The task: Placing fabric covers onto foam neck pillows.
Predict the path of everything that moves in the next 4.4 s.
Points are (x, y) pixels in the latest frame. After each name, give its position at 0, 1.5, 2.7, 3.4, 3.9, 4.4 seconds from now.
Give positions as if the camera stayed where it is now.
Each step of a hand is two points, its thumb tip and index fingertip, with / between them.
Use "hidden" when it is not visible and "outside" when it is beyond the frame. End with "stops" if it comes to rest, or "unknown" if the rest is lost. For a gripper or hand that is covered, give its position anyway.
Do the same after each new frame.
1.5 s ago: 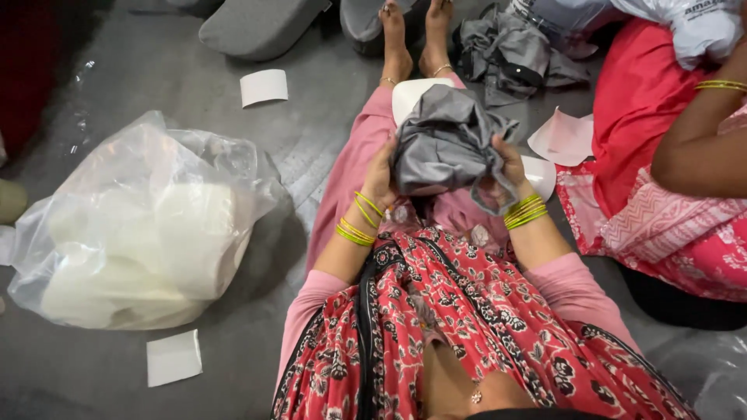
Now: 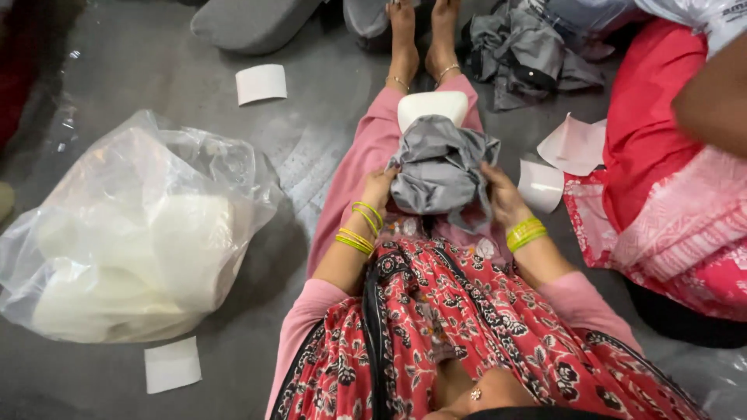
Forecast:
gray fabric pillow cover: (441, 167) (450, 141) (439, 133) stops
white foam neck pillow: (433, 140) (440, 159) (435, 201) (444, 207) (457, 209) (456, 198)
left hand: (397, 167)/(403, 169) (405, 149)/(396, 144) (415, 168)/(411, 149) (430, 168)/(422, 156) (446, 167)/(430, 164) (413, 150)/(398, 133)
right hand: (478, 166)/(468, 162) (479, 163)/(482, 149) (456, 154)/(483, 160) (483, 171)/(486, 171) (460, 162)/(470, 142) (479, 172)/(488, 153)

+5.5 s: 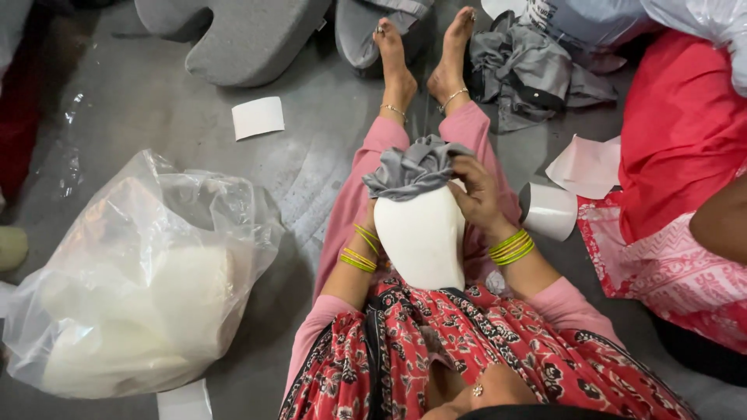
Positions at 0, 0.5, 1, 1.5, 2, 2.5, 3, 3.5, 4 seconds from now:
gray fabric pillow cover: (417, 168) (428, 171) (430, 168) (440, 179) (441, 168) (442, 183) (441, 191) (427, 187) (417, 199)
white foam neck pillow: (421, 229) (421, 227) (430, 227) (444, 240) (450, 225) (456, 233) (462, 235) (446, 232) (444, 243)
left hand: (407, 165)/(402, 145) (404, 160)/(402, 143) (384, 185)/(376, 170) (395, 212)/(396, 204) (410, 211)/(409, 200) (415, 231)/(412, 215) (414, 220)/(419, 217) (399, 219)/(403, 208) (407, 189)/(411, 189)
right hand: (451, 181)/(455, 166) (451, 240)/(451, 205) (462, 193)/(464, 180) (479, 257)/(471, 188) (475, 192)/(479, 173) (497, 198)/(512, 151) (463, 169)/(458, 158) (492, 183)/(484, 162) (439, 173)/(440, 167)

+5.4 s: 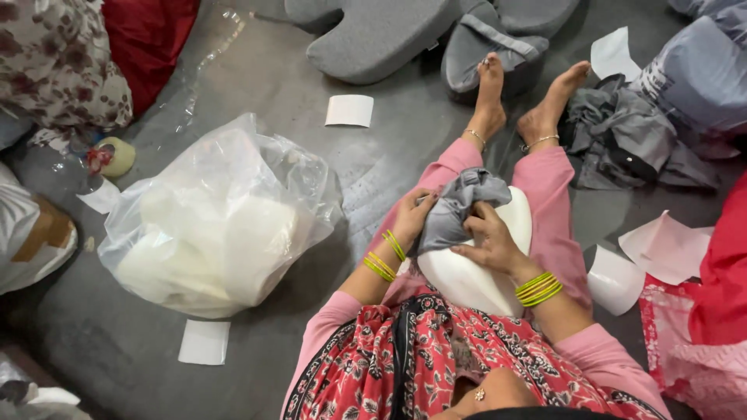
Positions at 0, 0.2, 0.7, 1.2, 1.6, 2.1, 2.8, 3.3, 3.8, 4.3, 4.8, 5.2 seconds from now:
gray fabric pillow cover: (458, 207) (456, 203) (510, 185) (509, 188) (507, 187) (501, 180) (490, 170) (494, 171) (499, 202) (480, 217) (460, 171) (433, 170)
white foam neck pillow: (479, 251) (479, 251) (503, 242) (509, 250) (499, 249) (492, 239) (489, 231) (485, 230) (483, 249) (478, 256) (488, 220) (474, 213)
left hand: (435, 195)/(441, 199) (412, 211)/(419, 204) (477, 209)/(479, 191) (503, 218)/(505, 216) (491, 216)/(490, 206) (490, 215)/(480, 187) (453, 187)/(456, 187) (482, 201)/(470, 179) (468, 189)/(480, 178) (473, 181)/(466, 191) (429, 193)/(432, 190) (416, 209)/(414, 198)
right hand: (454, 251)/(465, 232) (470, 236)/(483, 216) (541, 218)/(573, 187) (536, 215)/(553, 203) (529, 225)/(543, 227) (521, 213)/(536, 200) (488, 194)/(510, 182) (508, 190)/(522, 176) (512, 246)/(523, 242) (538, 213)/(526, 212) (447, 253)/(455, 218) (423, 241)/(430, 205)

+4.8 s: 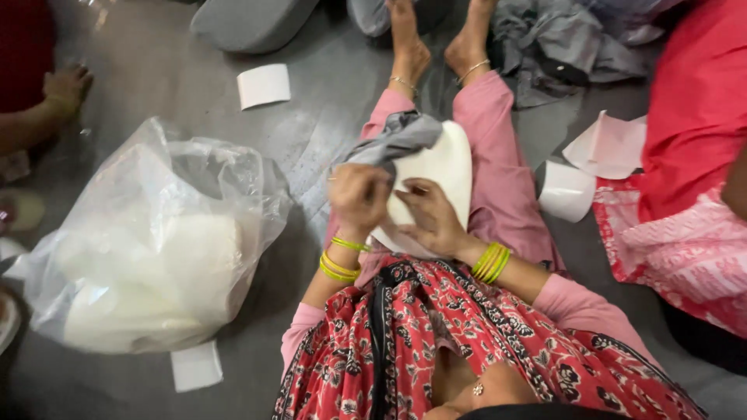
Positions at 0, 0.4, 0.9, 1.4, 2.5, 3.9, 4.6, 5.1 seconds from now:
gray fabric pillow cover: (391, 142) (364, 147) (364, 141) (354, 139) (362, 141) (428, 169) (423, 173) (460, 147)
white foam neck pillow: (432, 187) (417, 182) (403, 183) (395, 178) (411, 176) (432, 207) (429, 209) (452, 200)
left hand: (365, 173)/(367, 169) (358, 192)/(351, 182) (350, 173)/(345, 168) (336, 177)/(330, 172) (360, 193)/(352, 185) (411, 168)/(415, 159) (378, 176)/(382, 183) (423, 182)/(423, 159)
right hand: (399, 230)/(399, 193) (374, 223)/(370, 185) (353, 231)/(348, 192) (348, 228)/(337, 196) (385, 204)/(375, 181) (471, 166)/(471, 170) (473, 183)/(473, 180) (498, 173)/(521, 141)

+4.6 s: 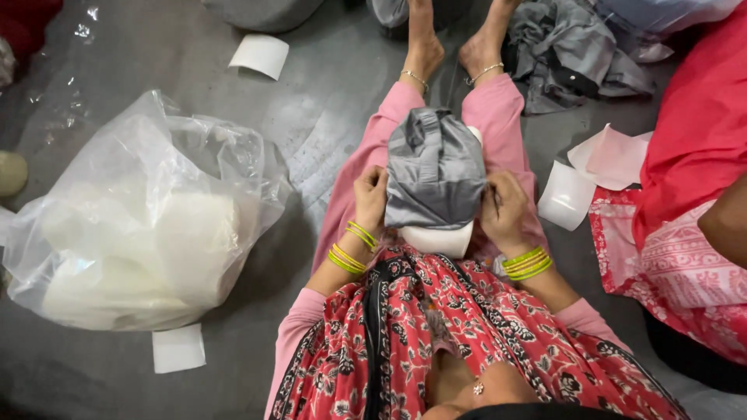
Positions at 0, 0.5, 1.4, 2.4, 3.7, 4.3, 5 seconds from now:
gray fabric pillow cover: (434, 170) (475, 147) (503, 130) (503, 121) (453, 166) (454, 155) (440, 181)
white foam neck pillow: (438, 208) (463, 200) (468, 190) (472, 186) (460, 144) (457, 130) (467, 142)
left hand: (387, 170)/(390, 177) (434, 180)/(435, 157) (475, 160)/(481, 151) (484, 160)/(485, 151) (423, 169)/(416, 156) (415, 131)/(421, 128) (408, 151)/(415, 145)
right hand: (487, 184)/(487, 181) (514, 176)/(539, 145) (503, 161)/(512, 164) (507, 159)/(524, 149) (493, 134)/(503, 122) (517, 140)/(526, 115) (468, 208)/(475, 136)

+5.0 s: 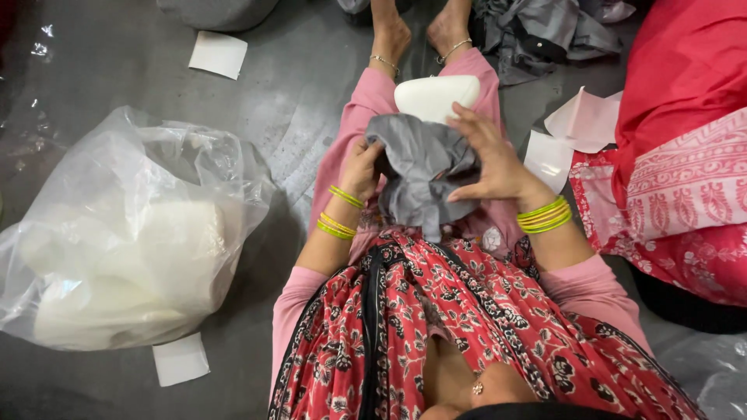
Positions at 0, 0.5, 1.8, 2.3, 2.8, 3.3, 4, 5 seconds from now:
gray fabric pillow cover: (420, 169) (446, 157) (441, 122) (464, 103) (583, 53) (486, 128) (468, 99) (473, 110)
white foam neck pillow: (434, 128) (434, 128) (437, 138) (432, 140) (438, 136) (425, 137) (427, 152) (428, 119)
left hand: (384, 142)/(391, 135) (408, 156)/(413, 161) (409, 154)/(414, 157) (441, 168)/(416, 131) (455, 173)/(440, 114) (440, 110)/(463, 106) (374, 75)/(404, 65) (434, 122)/(462, 119)
right hand: (449, 195)/(448, 121) (491, 108)/(489, 103) (416, 189)/(436, 159) (498, 116)/(496, 111) (614, 58)/(612, 25) (475, 202)/(459, 191) (549, 15)/(550, 18) (511, 50)/(523, 41)

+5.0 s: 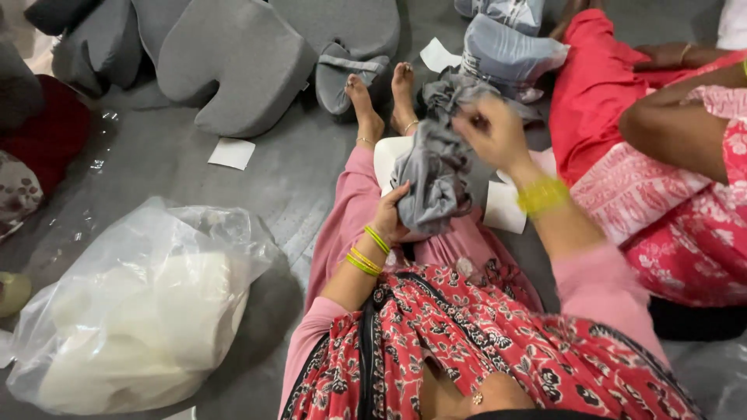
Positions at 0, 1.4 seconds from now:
gray fabric pillow cover: (437, 169) (435, 197)
left hand: (408, 182)/(431, 179) (402, 187)/(410, 184)
right hand: (455, 122)/(464, 116) (452, 204)/(445, 189)

